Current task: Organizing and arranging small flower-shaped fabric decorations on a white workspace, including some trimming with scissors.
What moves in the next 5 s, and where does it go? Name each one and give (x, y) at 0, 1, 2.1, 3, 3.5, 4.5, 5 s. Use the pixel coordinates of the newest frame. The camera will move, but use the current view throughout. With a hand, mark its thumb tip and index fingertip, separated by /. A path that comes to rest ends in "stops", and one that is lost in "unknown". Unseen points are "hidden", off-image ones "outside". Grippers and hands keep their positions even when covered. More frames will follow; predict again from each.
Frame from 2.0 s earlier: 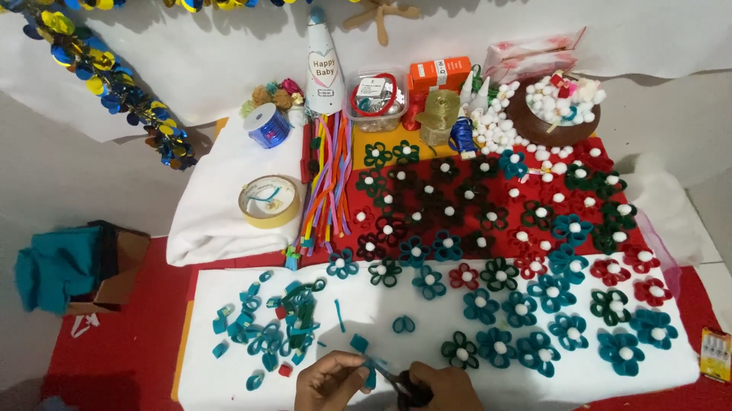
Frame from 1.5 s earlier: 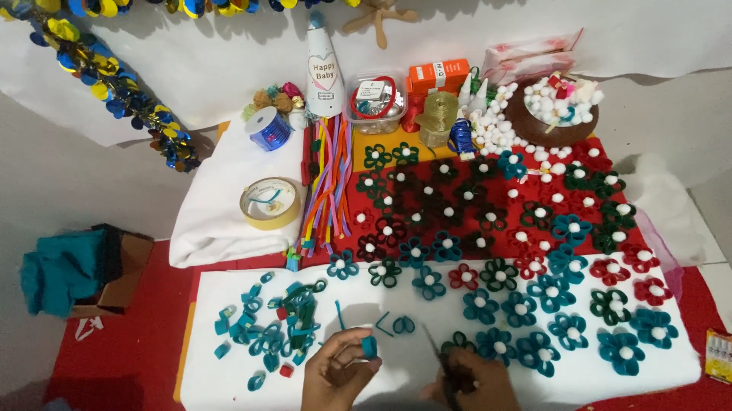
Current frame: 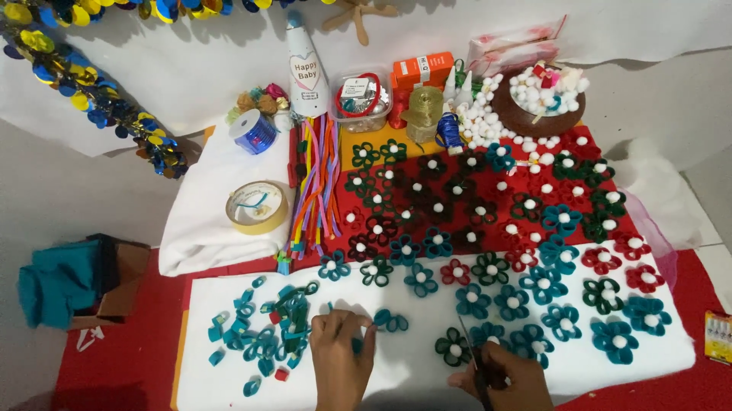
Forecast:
black-handled scissors: (475, 363) (476, 367) (475, 376) (480, 376) stops
teal felt petal loop: hidden hidden (259, 344) (377, 313) (381, 305) (388, 304) (388, 304)
left hand: (372, 329)/(369, 320) (370, 321)/(383, 302) (275, 338)/(257, 334) (400, 300)/(393, 305) (394, 302)/(393, 306) (378, 300)/(389, 287) (374, 301)/(390, 289)

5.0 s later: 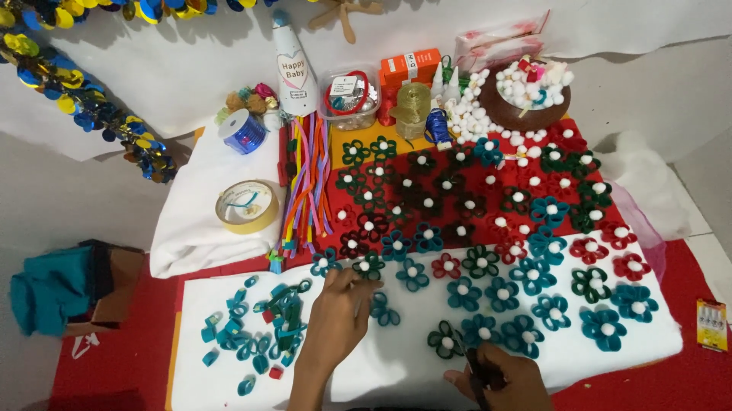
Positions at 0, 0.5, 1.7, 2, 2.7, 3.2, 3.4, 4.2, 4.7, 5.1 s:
black-handled scissors: (472, 369) (476, 370) (476, 372) (450, 368) (430, 365) (430, 367) (431, 367) (458, 365) (456, 365) (462, 364)
teal felt petal loop: hidden hidden (291, 325) (346, 341) (396, 368) (408, 366) (408, 366) (433, 361) (420, 369) (420, 360)
left hand: (364, 296)/(380, 283) (276, 328)/(278, 315) (282, 324)/(291, 316) (342, 331)/(349, 328) (400, 369)/(391, 357) (398, 368)/(391, 356) (393, 365)/(386, 358) (412, 369)/(406, 349) (410, 361)/(411, 354) (409, 356)/(406, 339)
right hand: (448, 378)/(472, 371) (450, 377)/(472, 373) (449, 373)/(471, 376) (421, 373)/(426, 337) (400, 367)/(410, 363) (404, 376)/(411, 363) (404, 375)/(413, 365) (426, 368)/(435, 353) (424, 375)/(430, 354) (431, 368)/(434, 353)

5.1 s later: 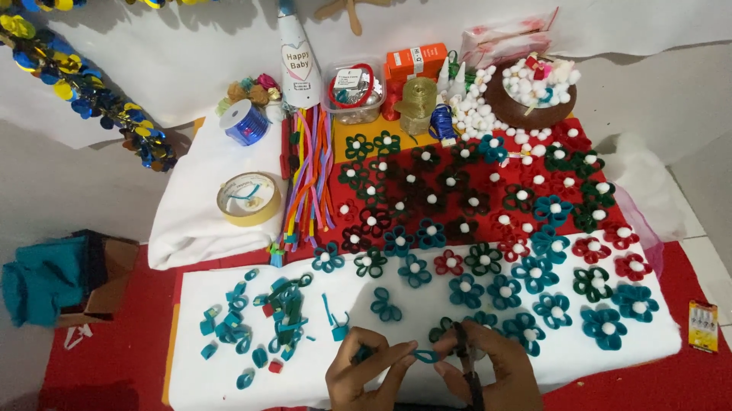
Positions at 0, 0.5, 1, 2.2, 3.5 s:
black-handled scissors: (467, 361) (445, 353) (404, 296) (403, 285) (389, 372)
teal felt petal loop: (426, 356) (420, 355) (394, 313) stops
left hand: (415, 353)/(413, 335) (410, 349)/(413, 342) (392, 343)/(364, 298) (399, 321)/(371, 288) (335, 328)/(361, 324)
right hand: (435, 365)/(438, 350) (430, 359)/(432, 347) (412, 306)/(418, 295) (414, 293)/(414, 286) outside/(387, 369)

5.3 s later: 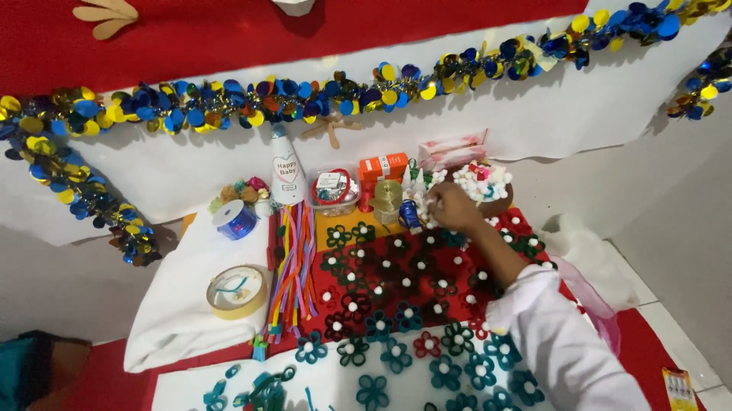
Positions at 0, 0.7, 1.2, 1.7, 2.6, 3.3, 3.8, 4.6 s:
teal felt flower: (373, 393) (373, 393) (373, 393) (373, 393) (374, 398) (405, 393) (408, 399) (416, 398)
small white pom-pom: (432, 202) hidden hidden (372, 395) hidden hidden hidden (417, 396)
right hand: (433, 201)/(429, 206) (379, 401)/(372, 395) (376, 402)/(372, 401) outside outside outside outside outside

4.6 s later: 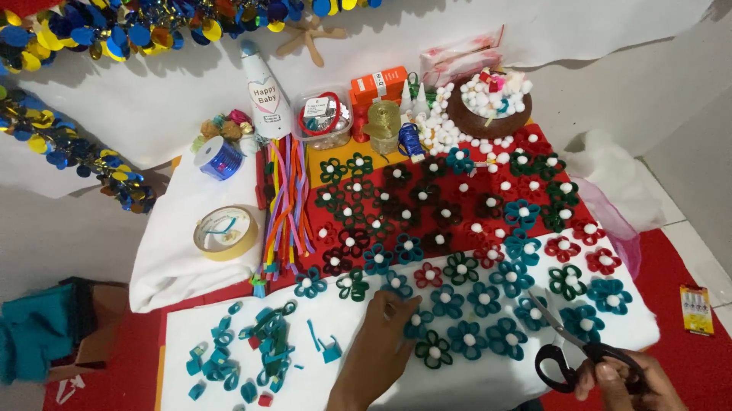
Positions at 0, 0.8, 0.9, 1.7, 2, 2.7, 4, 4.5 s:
black-handled scissors: (563, 337) (566, 339) (566, 340) (556, 335) (555, 336) (553, 337) (543, 335) (519, 335)
left hand: (412, 343)/(416, 299) (424, 331)/(429, 304) (424, 330)/(426, 304) (417, 318)/(416, 300) (404, 319)/(418, 303) (405, 322)/(425, 307) (418, 318)/(418, 305) (332, 364)/(313, 335)
right hand: (596, 364)/(596, 357) (598, 367)/(600, 358) (598, 368)/(600, 359) (586, 359)/(587, 348) (586, 359)/(587, 350) (584, 363)/(586, 351) (572, 355)/(568, 355) (553, 347)/(550, 344)

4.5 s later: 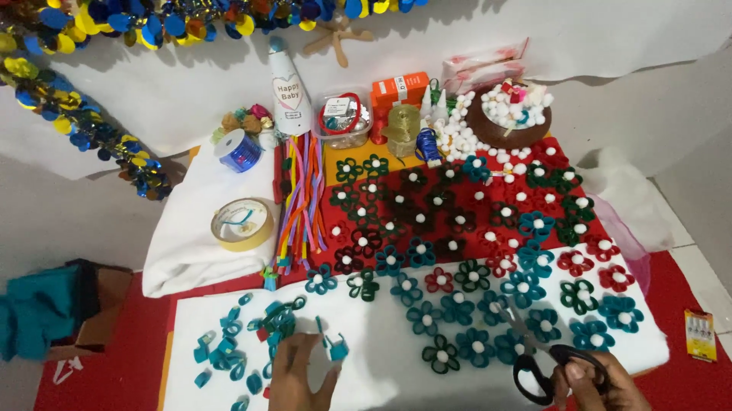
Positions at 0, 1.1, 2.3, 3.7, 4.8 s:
black-handled scissors: (530, 347) (372, 378) (337, 391) stops
teal felt petal loop: hidden (290, 358) (337, 351) (351, 361) (354, 342)
left hand: (338, 363)/(321, 333) (304, 368)/(291, 346) (347, 365)/(336, 338) (352, 362)/(355, 350) (334, 354)/(341, 331)
right hand: (563, 362)/(560, 359) (385, 385)/(387, 368) (345, 335)/(339, 338) (360, 354)/(354, 351) (368, 340)/(364, 339)

